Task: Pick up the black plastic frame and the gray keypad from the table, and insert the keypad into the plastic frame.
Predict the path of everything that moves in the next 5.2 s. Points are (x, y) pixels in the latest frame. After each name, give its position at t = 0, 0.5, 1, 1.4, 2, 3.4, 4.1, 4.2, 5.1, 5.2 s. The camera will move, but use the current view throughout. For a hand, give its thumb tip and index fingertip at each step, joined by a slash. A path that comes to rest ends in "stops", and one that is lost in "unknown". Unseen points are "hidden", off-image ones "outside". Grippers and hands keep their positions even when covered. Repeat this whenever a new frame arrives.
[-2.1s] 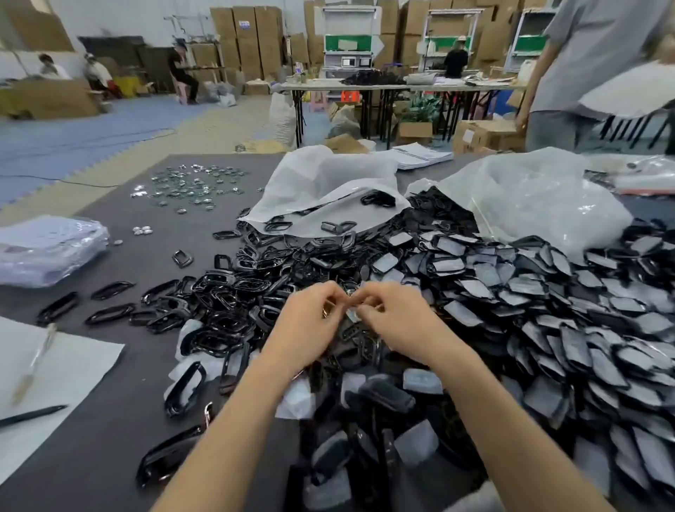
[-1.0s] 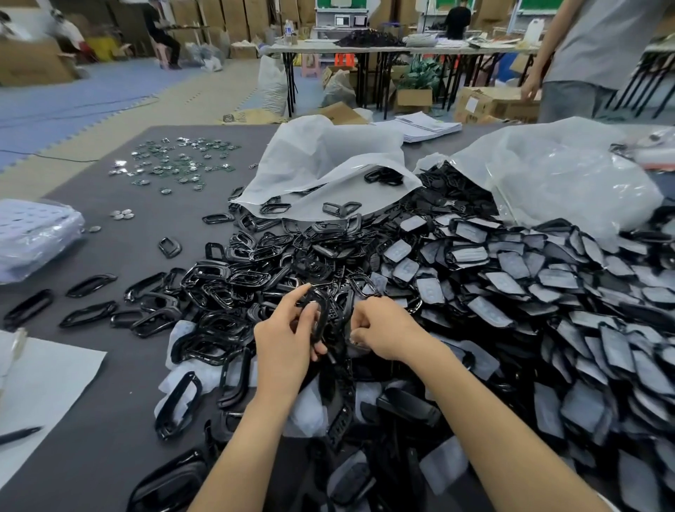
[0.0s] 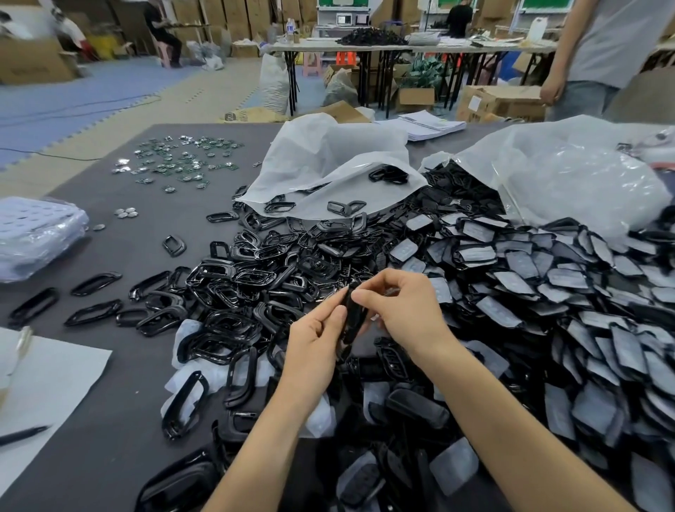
glossy black key shell frame: (351, 315) (349, 300) (358, 333) (362, 329) (364, 321) (381, 309) stops
black button insert: hidden (365, 286) (373, 302) (368, 306) (396, 290) (392, 306) (387, 316) (388, 317) (385, 312) (385, 312)
left hand: (342, 306)/(362, 287) (333, 305)/(346, 298) (350, 340)/(370, 322) (357, 313)/(368, 315) (361, 321)/(348, 286) (372, 331)/(369, 289) (371, 335)/(383, 307) (371, 334)/(381, 310) (375, 320)/(378, 305) (374, 321)/(378, 304)
right hand: (352, 293)/(356, 296) (368, 282)/(373, 280) (389, 300)/(376, 299) (368, 313)/(371, 307) (398, 299)/(392, 297) (399, 293)/(393, 282) (387, 308)/(387, 292) (387, 307)/(390, 292) (392, 292)/(396, 293) (391, 293)/(394, 293)

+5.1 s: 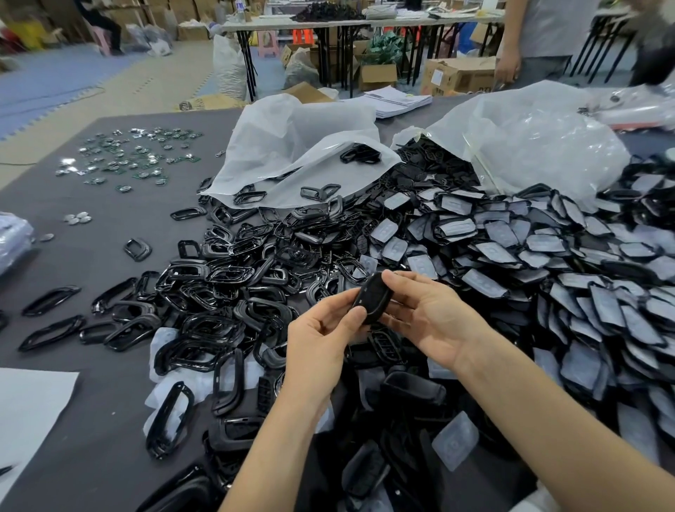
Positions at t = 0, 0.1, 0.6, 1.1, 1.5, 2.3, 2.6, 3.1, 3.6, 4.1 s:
glossy black key shell frame: (372, 298) (372, 298) (373, 305) (386, 330) (341, 317) (326, 314) (325, 309) (331, 310) (336, 313) (339, 314)
black button insert: (373, 297) (373, 297) (374, 303) (387, 329) (341, 315) (326, 311) (325, 307) (331, 308) (336, 311) (339, 311)
left hand: (364, 307)/(365, 290) (364, 308)/(366, 290) (349, 297)/(372, 302) (379, 339)/(391, 336) (342, 315)/(344, 305) (327, 310)/(325, 295) (326, 307)/(324, 295) (328, 307)/(325, 299) (333, 310)/(330, 300) (337, 310)/(334, 302)
right hand: (378, 276)/(382, 276) (377, 277)/(380, 277) (367, 278)/(370, 276) (390, 332)/(387, 321) (414, 266)/(413, 259) (359, 284)/(351, 276) (354, 274)/(356, 277) (373, 277)/(372, 276) (378, 291)/(373, 281) (380, 297)/(376, 280)

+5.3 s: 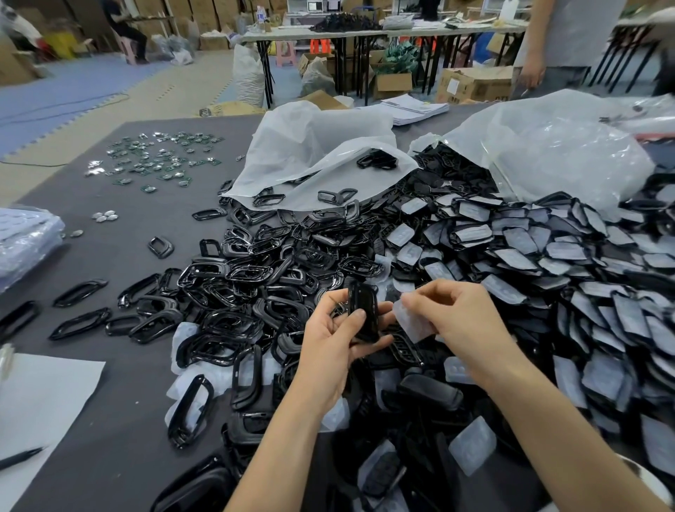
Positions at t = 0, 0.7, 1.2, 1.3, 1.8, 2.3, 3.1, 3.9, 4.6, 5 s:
glossy black key shell frame: (363, 311) (366, 312) (368, 315) (369, 316) (373, 311) (379, 316) (398, 327) (395, 328) (387, 325) (389, 325)
translucent gray keypad: (413, 319) (413, 308) (410, 315) (408, 316) (381, 323) (386, 319) (402, 328) (398, 326) (389, 323) (392, 324)
left hand: (363, 310)/(363, 297) (365, 309)/(364, 296) (366, 315)/(365, 300) (368, 316)/(367, 301) (378, 315)/(381, 304) (381, 320)/(385, 305) (397, 325)/(402, 314) (388, 323)/(406, 309) (373, 319)/(389, 311) (369, 305)/(391, 307)
right hand: (396, 293)/(403, 308) (402, 294)/(403, 297) (400, 305)/(395, 297) (394, 306)/(393, 299) (389, 308)/(384, 304) (388, 302)/(403, 301) (399, 319)/(395, 305) (402, 317)/(396, 303) (398, 317)/(395, 308) (403, 316)/(401, 309)

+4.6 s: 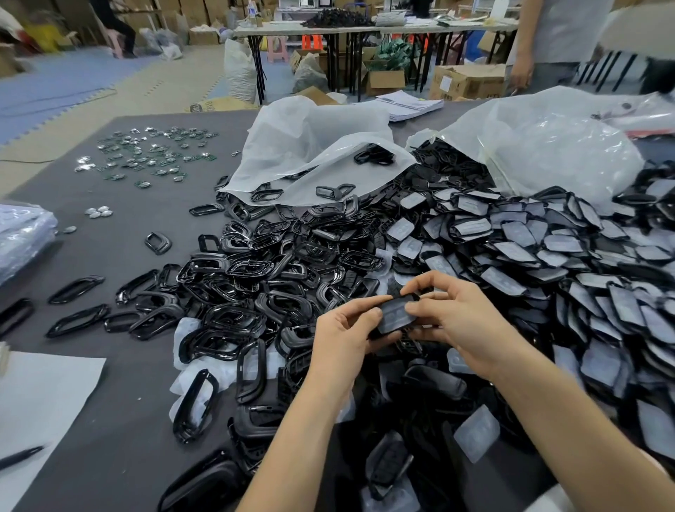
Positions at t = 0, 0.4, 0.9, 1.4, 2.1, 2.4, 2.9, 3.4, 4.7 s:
glossy black key shell frame: (392, 316) (394, 316) (410, 312) (414, 312) (417, 314) (422, 307) (422, 302) (419, 300) (556, 246)
black button insert: hidden hidden hidden hidden (417, 313) (422, 306) (422, 300) (419, 297) hidden
translucent gray keypad: (394, 315) (398, 315) (411, 311) (415, 311) hidden hidden hidden hidden hidden
left hand: (378, 311)/(395, 302) (375, 297)/(397, 299) (406, 314)/(407, 295) (412, 321)/(421, 298) (400, 311)/(417, 302) (407, 309)/(423, 300) (409, 311)/(423, 304) (399, 304)/(419, 301) (563, 295)/(567, 262)
right hand: (404, 309)/(402, 299) (409, 307)/(407, 300) (421, 299)/(418, 298) (426, 301)/(423, 295) (423, 306)/(419, 308) (433, 294)/(421, 294) (439, 285)/(442, 286) (441, 280)/(435, 286) (560, 264)/(557, 252)

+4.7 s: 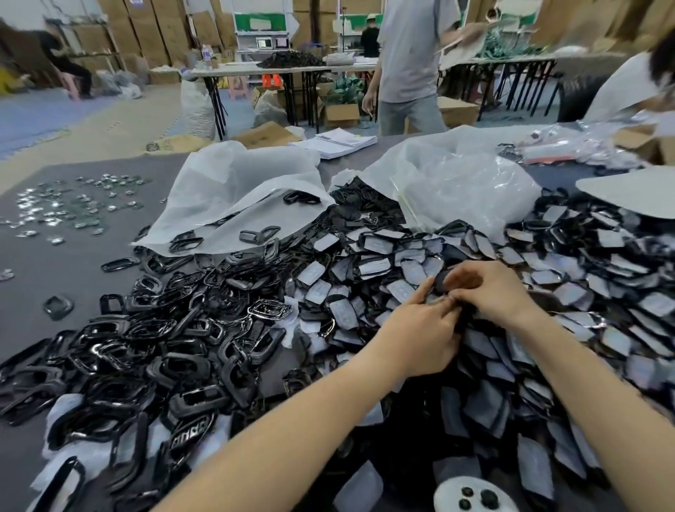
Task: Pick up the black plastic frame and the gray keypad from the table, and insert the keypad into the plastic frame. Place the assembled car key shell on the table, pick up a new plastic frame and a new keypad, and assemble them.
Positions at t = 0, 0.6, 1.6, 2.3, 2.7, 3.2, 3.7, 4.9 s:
glossy black key shell frame: hidden hidden (246, 380) (211, 372) (206, 353) (212, 337) (230, 338) (254, 362)
black button insert: hidden hidden hidden hidden hidden hidden (268, 318) (274, 301)
left hand: (452, 333)/(456, 298) (233, 336)/(222, 310) (251, 373)/(249, 343) (214, 357)/(214, 326) (213, 366)/(190, 319) (214, 358)/(205, 330) (220, 358)/(228, 336) (238, 364)/(242, 347)
right hand: (453, 299)/(446, 289) (233, 306)/(221, 305) (266, 381)/(260, 374) (292, 295)/(299, 301) (257, 319)/(251, 318) (245, 305)/(256, 308) (282, 317)/(278, 311) (283, 305)/(272, 296)

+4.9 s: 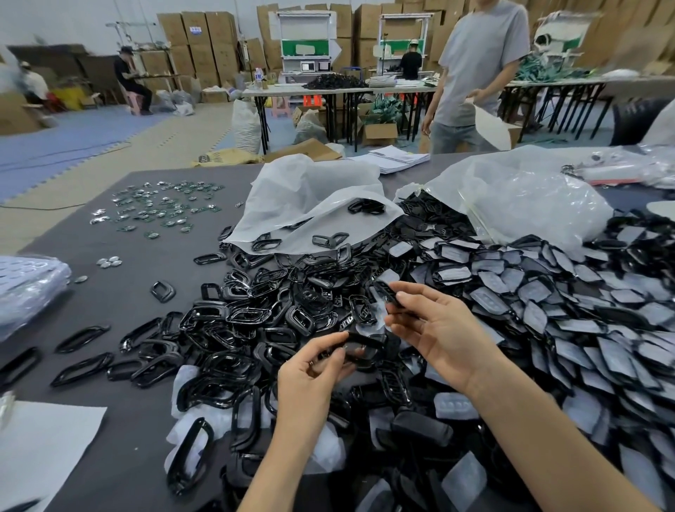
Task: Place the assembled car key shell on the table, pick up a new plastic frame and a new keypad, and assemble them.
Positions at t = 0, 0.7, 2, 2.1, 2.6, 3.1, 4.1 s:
glossy black key shell frame: (359, 349) (354, 336) (342, 328) (348, 329) (344, 332) (356, 351) (362, 350)
black button insert: (387, 293) (379, 319) (387, 314) (394, 291) (365, 342) (361, 349) (365, 348)
left hand: (343, 350)/(349, 334) (345, 351)/(351, 333) (335, 343)/(333, 320) (333, 343)/(336, 321) (325, 341)/(323, 315) (340, 344)/(345, 322) (353, 350)/(355, 331)
right hand: (394, 297)/(385, 288) (386, 316)/(379, 318) (386, 313)/(384, 310) (391, 306)/(391, 298) (371, 355)/(376, 355) (367, 359)/(379, 366) (369, 351)/(389, 362)

